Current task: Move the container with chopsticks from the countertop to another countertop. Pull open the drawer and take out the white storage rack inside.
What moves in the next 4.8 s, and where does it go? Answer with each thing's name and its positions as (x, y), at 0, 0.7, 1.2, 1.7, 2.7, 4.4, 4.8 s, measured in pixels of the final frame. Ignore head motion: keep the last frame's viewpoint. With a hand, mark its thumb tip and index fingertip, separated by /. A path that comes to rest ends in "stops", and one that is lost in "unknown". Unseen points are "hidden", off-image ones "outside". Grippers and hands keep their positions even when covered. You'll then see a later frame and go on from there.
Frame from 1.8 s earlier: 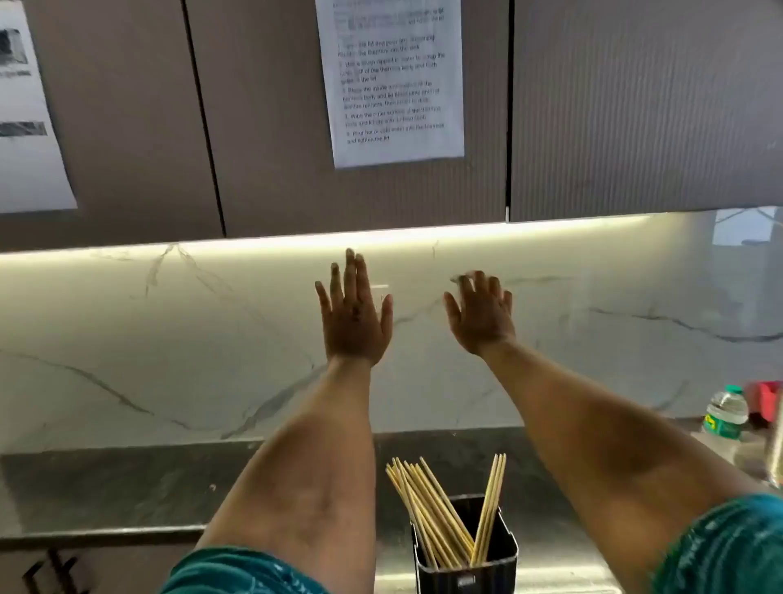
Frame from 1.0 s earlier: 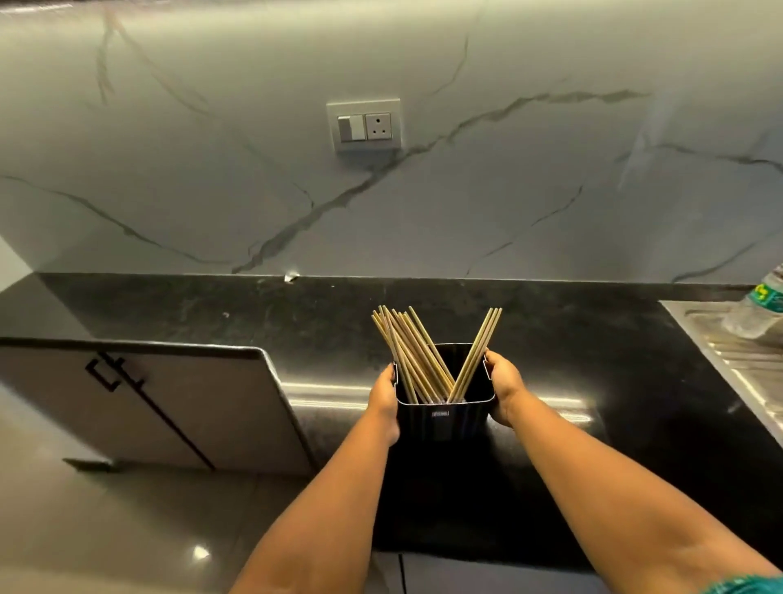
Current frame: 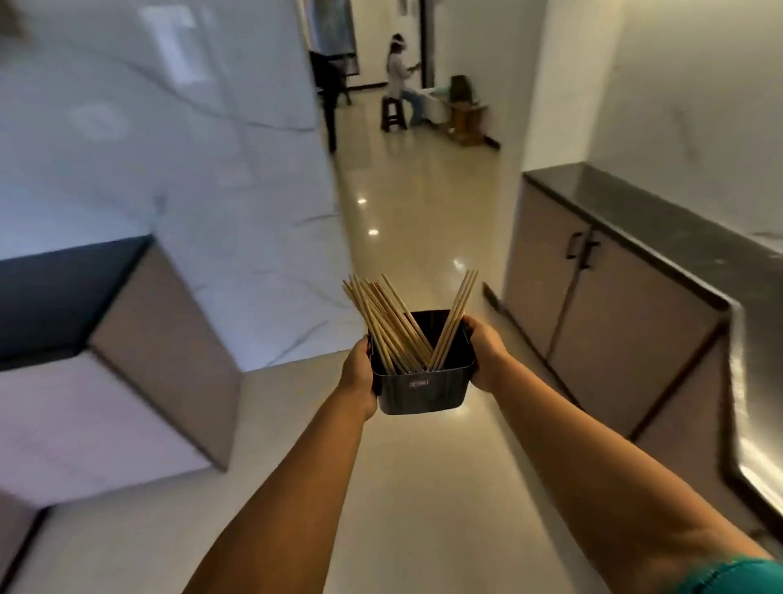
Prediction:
dark ribbed container: (422, 371) outside outside hidden hidden hidden hidden
bunch of wooden chopsticks: (454, 321) outside outside hidden hidden hidden hidden
bunch of wooden chopsticks: (387, 325) outside hidden hidden hidden hidden hidden
left hand: (369, 332)/(398, 335) outside unknown
right hand: (461, 321)/(437, 331) outside outside unknown

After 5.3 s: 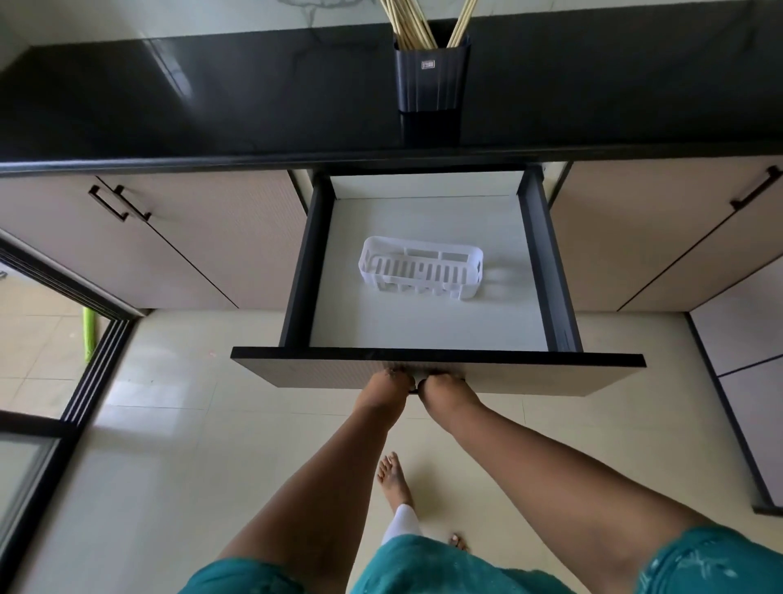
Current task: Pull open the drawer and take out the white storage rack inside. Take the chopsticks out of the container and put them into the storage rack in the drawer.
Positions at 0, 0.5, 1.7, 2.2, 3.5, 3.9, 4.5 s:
kitchen drawer: (431, 288) (429, 293) (431, 219) stops
white slotted storage rack: (421, 268) (421, 268) (426, 288) (429, 295) stops
bunch of wooden chopsticks: (462, 22) (462, 22) (462, 22) (462, 22) outside outside (413, 247)
left hand: (400, 389)/(410, 387) (409, 393)/(412, 400) (356, 270)/(365, 266) (379, 223)/(369, 214) (414, 4)/outside unknown
right hand: (439, 393)/(434, 396) (436, 394)/(442, 389) (477, 264)/(488, 265) (467, 214)/(477, 195) outside outside (461, 258)/(449, 250)

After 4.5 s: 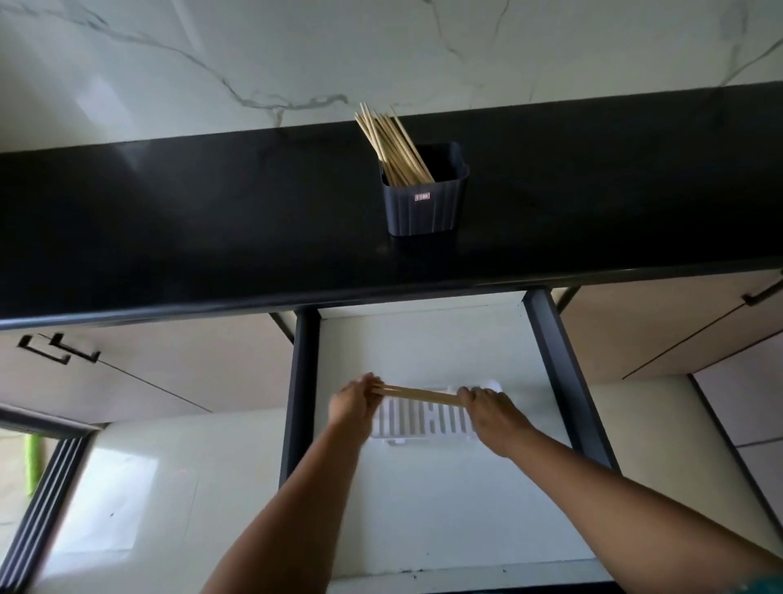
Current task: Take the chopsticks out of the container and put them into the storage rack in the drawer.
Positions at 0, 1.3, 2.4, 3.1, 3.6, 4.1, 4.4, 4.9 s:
bunch of wooden chopsticks: (422, 396) (421, 432) hidden hidden hidden hidden (423, 428) (423, 428)
bunch of wooden chopsticks: hidden hidden hidden (401, 143) (415, 139) (424, 91) (406, 150) (421, 391)
left hand: (375, 385)/(382, 381) (406, 424)/(399, 431) (387, 146)/(391, 147) (383, 172)/(380, 162) (390, 167)/(387, 156) (402, 124)/(395, 127) (405, 121)/(415, 131) (368, 383)/(377, 384)
right hand: (481, 410)/(464, 395) (433, 421)/(434, 416) (411, 152)/(411, 156) (407, 165)/(419, 163) (415, 162)/(428, 148) (416, 91)/(416, 94) (400, 166)/(401, 153) (449, 398)/(452, 394)

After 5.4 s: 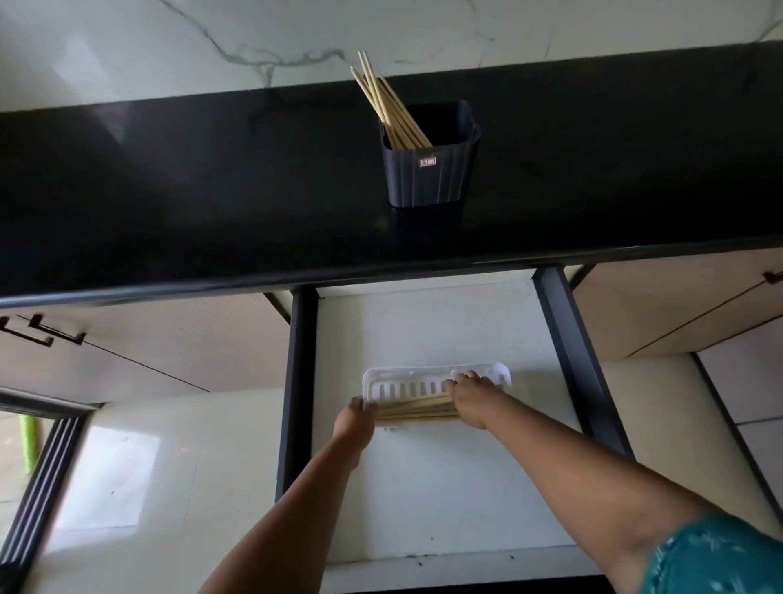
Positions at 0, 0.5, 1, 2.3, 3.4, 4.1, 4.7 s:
bunch of wooden chopsticks: hidden hidden hidden (400, 113) (422, 256) (429, 373) (426, 390)
left hand: (370, 403)/(372, 410) (368, 408)/(368, 400) (395, 359)/(383, 333) (376, 130)/(383, 121) (396, 247)/(404, 249) (425, 373)/(426, 369) (377, 393)/(367, 387)
right hand: (471, 398)/(453, 386) (472, 393)/(447, 389) (446, 345)/(439, 344) (419, 138)/(427, 139) (465, 275)/(449, 253) (467, 395)/(453, 359) (467, 387)/(451, 372)

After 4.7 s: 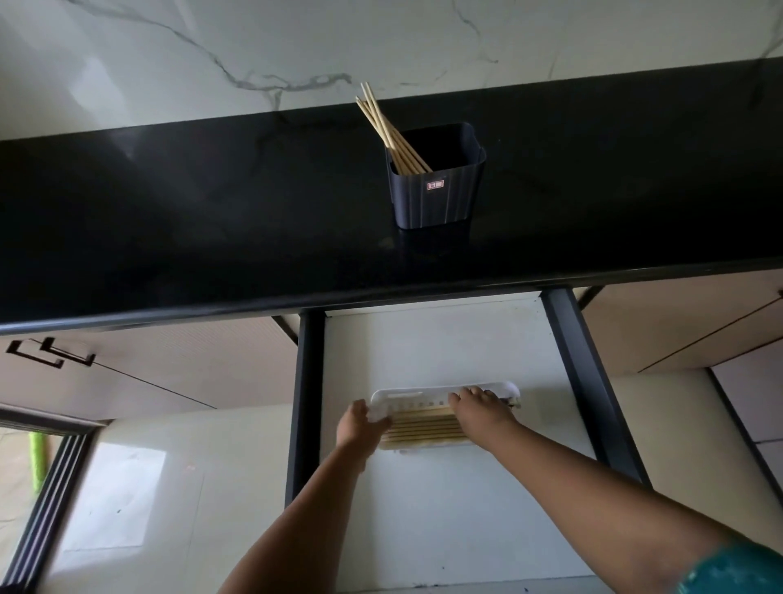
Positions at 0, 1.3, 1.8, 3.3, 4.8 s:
bunch of wooden chopsticks: hidden hidden hidden (416, 120) (417, 391)
left hand: (385, 418)/(374, 410) (375, 421)/(378, 404) (382, 398)/(361, 377) (377, 147)/(339, 132) (401, 386)/(409, 382)
right hand: (476, 410)/(459, 395) (460, 423)/(466, 396) (453, 383)/(455, 379) (414, 145)/(424, 142) (515, 400)/(509, 378)

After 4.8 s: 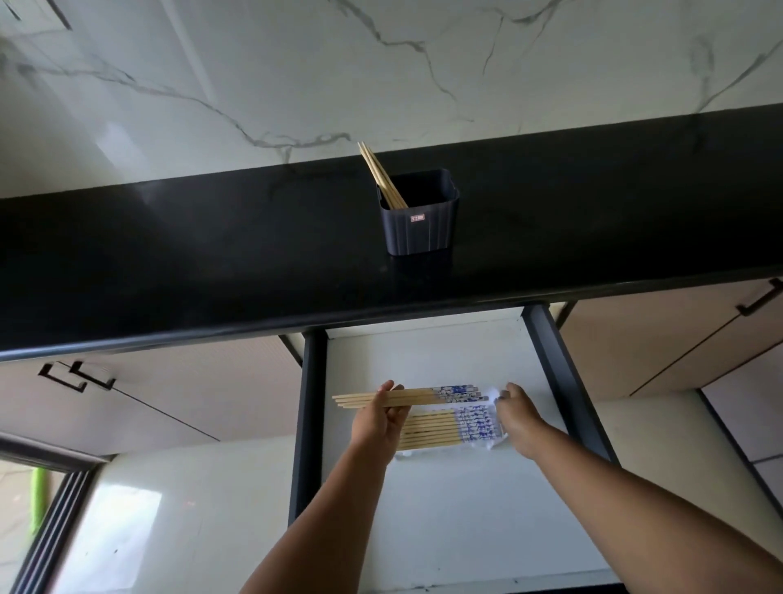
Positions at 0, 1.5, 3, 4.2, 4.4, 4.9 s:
bunch of wooden chopsticks: (410, 397) (432, 414) (425, 421) (424, 422) (424, 423) hidden
left hand: (395, 393)/(402, 389) (415, 411)/(403, 411) (390, 423)/(390, 420) (365, 436)/(367, 437) (363, 439)/(371, 431) (367, 430)/(373, 430)
right hand: (499, 404)/(493, 386) (457, 414)/(450, 402) (441, 429)/(445, 424) (454, 424)/(431, 425) (455, 417)/(443, 416) (518, 397)/(510, 393)

